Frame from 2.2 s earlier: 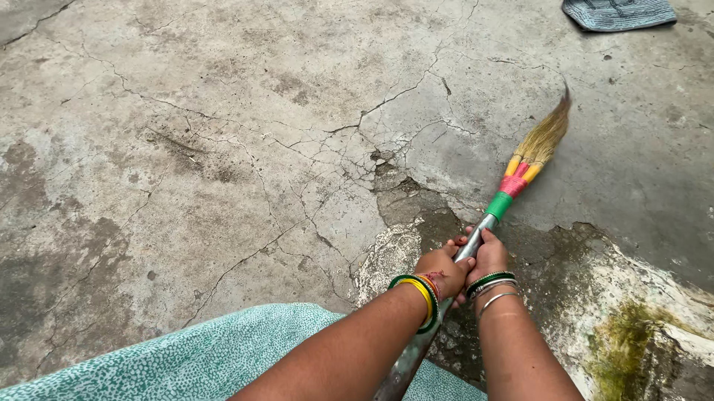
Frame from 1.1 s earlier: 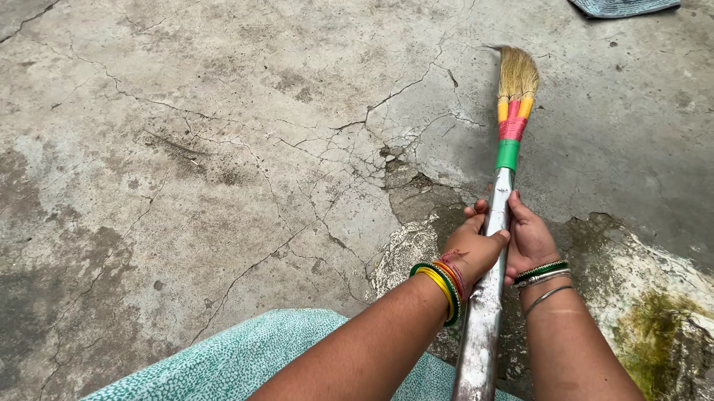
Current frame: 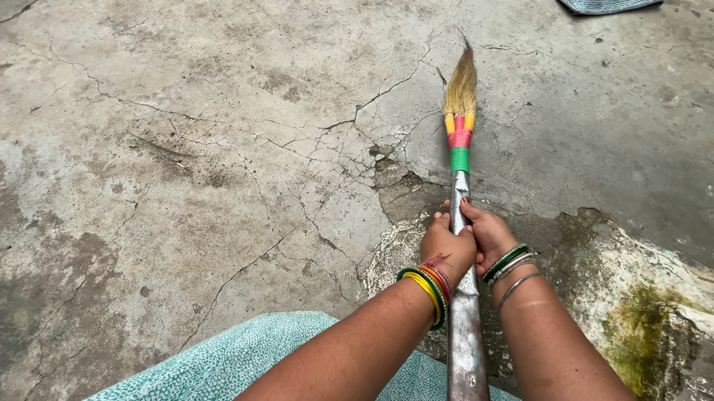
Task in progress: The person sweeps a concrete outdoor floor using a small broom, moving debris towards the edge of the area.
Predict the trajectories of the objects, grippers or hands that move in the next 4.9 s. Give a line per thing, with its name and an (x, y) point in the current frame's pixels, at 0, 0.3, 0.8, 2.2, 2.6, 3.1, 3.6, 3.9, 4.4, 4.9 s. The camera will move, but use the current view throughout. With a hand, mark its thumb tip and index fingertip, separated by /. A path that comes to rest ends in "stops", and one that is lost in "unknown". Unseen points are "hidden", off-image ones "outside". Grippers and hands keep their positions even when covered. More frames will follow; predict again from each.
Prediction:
grass broom with metal handle: (460, 195) (480, 192) (474, 193) (480, 191) (460, 189) (465, 188) (469, 191) (450, 185) (455, 190) (459, 193)
left hand: (468, 230)/(450, 221) (485, 230)/(467, 220) (485, 231)/(458, 212) (486, 232)/(473, 224) (471, 221)/(456, 213) (469, 216)/(468, 214) (477, 220)/(475, 220) (469, 217)/(450, 211) (466, 217)/(449, 212) (470, 226)/(458, 222)
right hand: (465, 200)/(444, 206) (485, 200)/(461, 200) (483, 205)/(458, 205) (485, 200)/(462, 199) (468, 196)/(448, 201) (463, 191)/(445, 208) (472, 194)/(453, 200) (459, 191)/(440, 199) (460, 195)/(439, 201) (465, 199)/(444, 204)

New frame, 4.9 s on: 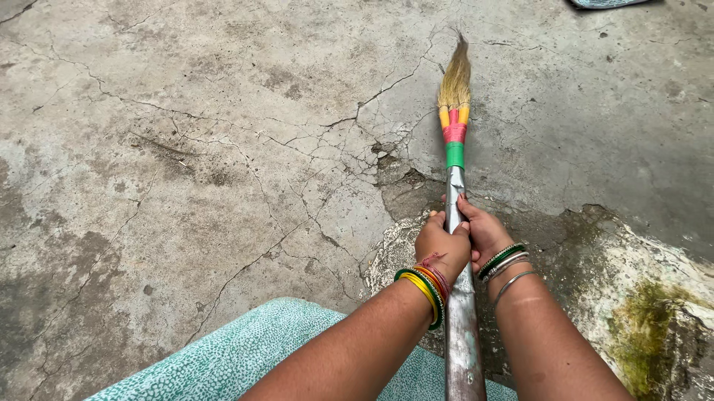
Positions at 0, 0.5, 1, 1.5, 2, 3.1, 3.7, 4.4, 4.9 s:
grass broom with metal handle: (455, 189) (467, 189) (452, 181) (445, 183) (469, 191) (538, 182) (680, 184) outside outside
left hand: (466, 223)/(454, 218) (477, 224)/(472, 226) (470, 218)/(448, 207) (459, 218)/(437, 208) (468, 224)/(457, 215) (528, 223)/(505, 208) (676, 211)/(645, 187) outside outside
right hand: (462, 195)/(441, 201) (470, 197)/(449, 200) (466, 195)/(442, 197) (458, 196)/(442, 214) (460, 205)/(445, 216) (527, 194)/(517, 209) (671, 196)/(642, 197) outside/(713, 192) outside

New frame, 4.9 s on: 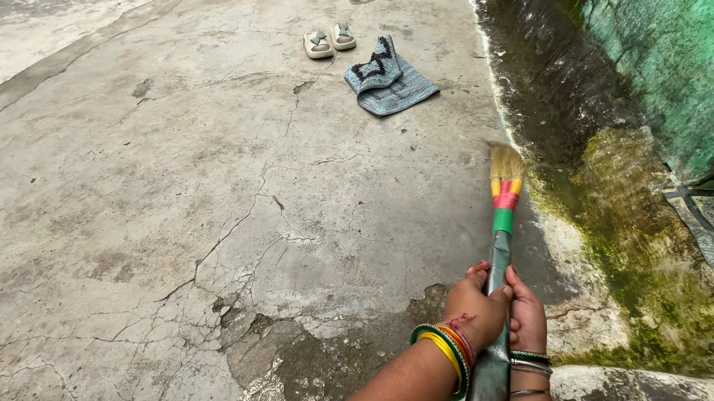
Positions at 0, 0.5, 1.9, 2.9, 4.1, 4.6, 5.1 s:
grass broom with metal handle: (501, 250) (496, 248) (379, 263) (317, 283) (272, 268) (249, 271) (210, 291)
left hand: (506, 292)/(489, 281) (517, 298)/(501, 288) (394, 298)/(375, 286) (321, 314)/(312, 306) (264, 296)/(270, 290) (267, 303)/(248, 300) (260, 315)/(236, 319)
right hand: (513, 271)/(492, 274) (520, 271)/(493, 274) (396, 272)/(380, 282) (324, 290)/(322, 294) (306, 257)/(302, 262) (288, 272)/(272, 270) (247, 291)/(222, 305)

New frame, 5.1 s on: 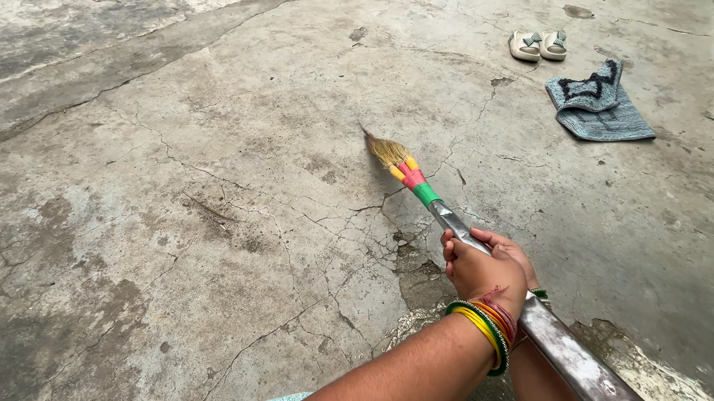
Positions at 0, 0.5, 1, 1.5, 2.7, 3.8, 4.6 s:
grass broom with metal handle: (448, 221) (438, 232) (448, 241) (477, 234) (484, 243) (499, 234) (488, 249)
left hand: (501, 256)/(466, 253) (488, 258)/(452, 254) (490, 271)/(451, 265) (507, 269)/(477, 259) (512, 271)/(484, 267) (512, 271)/(489, 252) (503, 269)/(493, 261)
right hand: (475, 235)/(450, 237) (481, 249)/(462, 240) (478, 261)/(461, 247) (495, 250)/(480, 241) (496, 249)/(475, 250) (507, 242)/(483, 243) (488, 248)/(475, 246)

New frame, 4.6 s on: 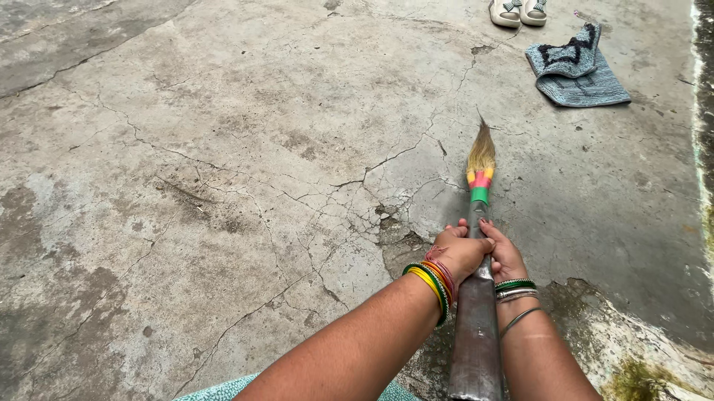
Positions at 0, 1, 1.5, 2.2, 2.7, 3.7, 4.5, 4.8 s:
grass broom with metal handle: (479, 219) (441, 204) (432, 211) (447, 197) (400, 240) (499, 229) (496, 232) (501, 215)
left hand: (494, 237)/(484, 231) (471, 238)/(439, 229) (466, 239)/(421, 231) (479, 234)/(442, 225) (434, 283)/(400, 272) (502, 261)/(476, 242) (507, 255)/(480, 243) (511, 253)/(483, 236)
right hand: (479, 219)/(465, 218) (463, 222)/(449, 229) (460, 240)/(451, 228) (470, 224)/(456, 224) (420, 270)/(406, 259) (494, 239)/(493, 248) (501, 241)/(497, 254) (524, 231)/(503, 247)

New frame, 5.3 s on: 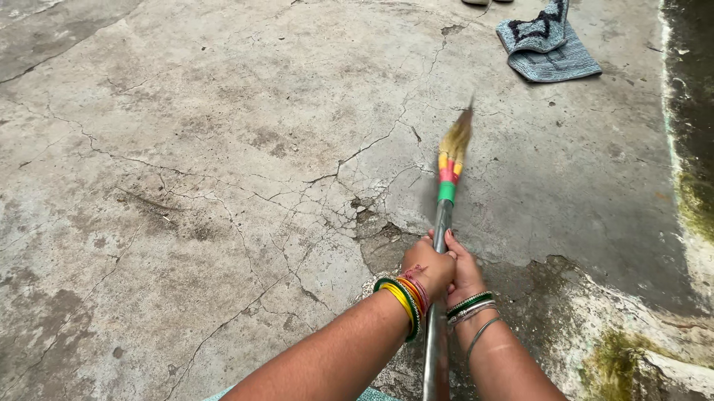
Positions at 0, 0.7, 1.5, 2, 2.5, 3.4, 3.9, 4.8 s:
grass broom with metal handle: (443, 219) (422, 219) (473, 205) (447, 200) (433, 208) (418, 214) (436, 222) (408, 211)
left hand: (453, 255)/(440, 254) (444, 256)/(428, 252) (481, 235)/(482, 239) (461, 231)/(450, 224) (448, 237)/(446, 237) (431, 242)/(431, 245) (444, 245)/(441, 247) (436, 242)/(426, 241)
right hand: (449, 230)/(431, 235) (434, 234)/(415, 243) (477, 212)/(457, 219) (449, 214)/(442, 217) (436, 226)/(439, 214) (417, 234)/(408, 240) (433, 234)/(427, 239) (425, 234)/(411, 239)

